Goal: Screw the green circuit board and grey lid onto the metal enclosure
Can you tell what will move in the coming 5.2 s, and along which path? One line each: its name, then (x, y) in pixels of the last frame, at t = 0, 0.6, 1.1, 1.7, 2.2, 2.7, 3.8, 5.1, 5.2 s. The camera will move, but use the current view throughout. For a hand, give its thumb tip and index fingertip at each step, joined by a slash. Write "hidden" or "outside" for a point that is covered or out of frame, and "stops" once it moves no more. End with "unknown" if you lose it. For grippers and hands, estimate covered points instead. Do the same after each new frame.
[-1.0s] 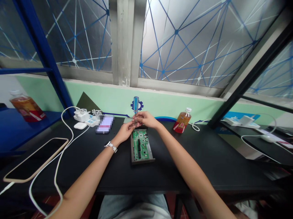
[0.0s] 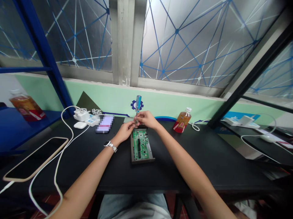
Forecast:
blue-handled screwdriver: (137, 109) (137, 108) (136, 109) (136, 108) (136, 109) (136, 108) (163, 122) stops
left hand: (137, 126)/(139, 124) (138, 125)/(137, 126) (137, 125)/(139, 123) (137, 125)/(136, 126) (136, 126)/(138, 125) (137, 125)/(136, 126) (141, 136)/(140, 132) (140, 134)/(140, 135) (140, 135)/(140, 135)
right hand: (134, 119)/(136, 120) (134, 118)/(137, 119) (134, 119)/(135, 120) (133, 120)/(136, 120) (133, 120)/(134, 120) (133, 120)/(136, 120) (155, 122)/(159, 124) stops

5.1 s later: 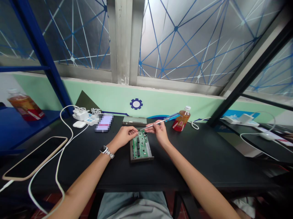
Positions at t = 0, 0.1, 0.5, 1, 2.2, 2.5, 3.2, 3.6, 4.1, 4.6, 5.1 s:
blue-handled screwdriver: (161, 122) (161, 122) (163, 121) (159, 125) (158, 125) (160, 123) (174, 116) (169, 117) (159, 115) (139, 106) (141, 108)
metal enclosure with green circuit board: (141, 145) (141, 145) (141, 145) (141, 145) (141, 145) (141, 145) (144, 150) (138, 152) (139, 149) (139, 146) (138, 146)
left hand: (139, 133)/(139, 134) (139, 133)/(139, 134) (138, 132)/(139, 132) (139, 129)/(139, 130) (115, 131)/(116, 131) (122, 133)/(127, 129) (156, 150)/(150, 148) (148, 136)/(142, 139) (138, 130)/(140, 131) (138, 125)/(141, 126) (138, 126)/(140, 126)
right hand: (154, 122)/(157, 123) (154, 122)/(157, 123) (154, 121)/(158, 123) (153, 125)/(156, 125) (151, 123)/(155, 126) (154, 121)/(157, 124) (165, 116)/(168, 118) (161, 117)/(164, 119) (150, 122)/(151, 122) (136, 119)/(137, 117) (137, 120)/(138, 119)

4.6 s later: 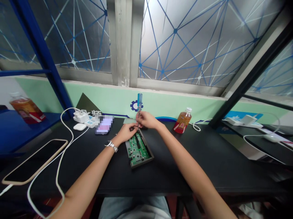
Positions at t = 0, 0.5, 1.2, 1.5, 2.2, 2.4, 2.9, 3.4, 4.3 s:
right hand: (136, 121)/(137, 119) (138, 122)/(138, 122) (137, 114)/(141, 115) (137, 111)/(143, 115) (136, 114)/(139, 115) (138, 114)/(137, 115) (136, 120)/(137, 117) (136, 121)/(138, 121) (136, 122)/(139, 122)

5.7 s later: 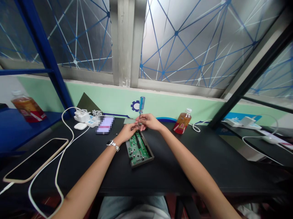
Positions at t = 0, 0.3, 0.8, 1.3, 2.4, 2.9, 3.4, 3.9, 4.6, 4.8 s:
blue-handled screwdriver: (141, 110) (140, 111) (140, 110) (149, 108) (159, 129) (155, 131) (156, 131) (163, 129) (161, 129) (161, 129)
left hand: (140, 128)/(142, 128) (141, 128)/(141, 128) (140, 128)/(142, 128) (140, 126)/(141, 125) (139, 133)/(140, 133) (141, 136)/(144, 134) (140, 135)/(142, 136) (119, 129)/(120, 130) (122, 135)/(122, 135) (120, 134)/(122, 135)
right hand: (138, 121)/(137, 121) (136, 122)/(137, 119) (138, 122)/(138, 121) (143, 114)/(143, 117) (153, 127)/(155, 129) (152, 128)/(150, 130) (152, 128)/(152, 133) (159, 125)/(157, 131) (155, 125)/(156, 132) (155, 125)/(156, 132)

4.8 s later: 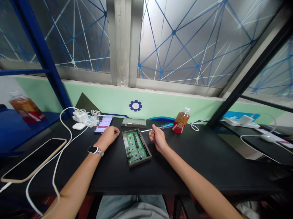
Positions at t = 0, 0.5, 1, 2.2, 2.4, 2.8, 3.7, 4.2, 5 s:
blue-handled screwdriver: (158, 128) (155, 120) (133, 105) (132, 110) stops
left hand: (118, 134)/(120, 135) (123, 131)/(125, 130) (132, 128)/(135, 128) (132, 128)/(134, 127) stops
right hand: (152, 124)/(153, 131) (148, 120)/(149, 124) (129, 116)/(131, 116) (129, 119)/(129, 121) (129, 119)/(129, 120) (130, 120)/(128, 120) (128, 119)/(128, 120) (128, 119)/(128, 120) (128, 113)/(134, 114)

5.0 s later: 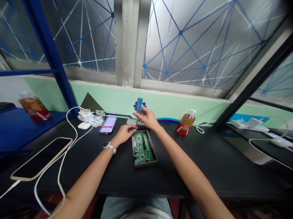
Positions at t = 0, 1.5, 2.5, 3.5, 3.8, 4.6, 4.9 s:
right hand: (134, 114)/(140, 115) (135, 121)/(137, 119) (135, 120)/(138, 121) (134, 121)/(136, 122) (135, 121)/(135, 122) (135, 122)/(138, 122) (138, 122)/(137, 122)

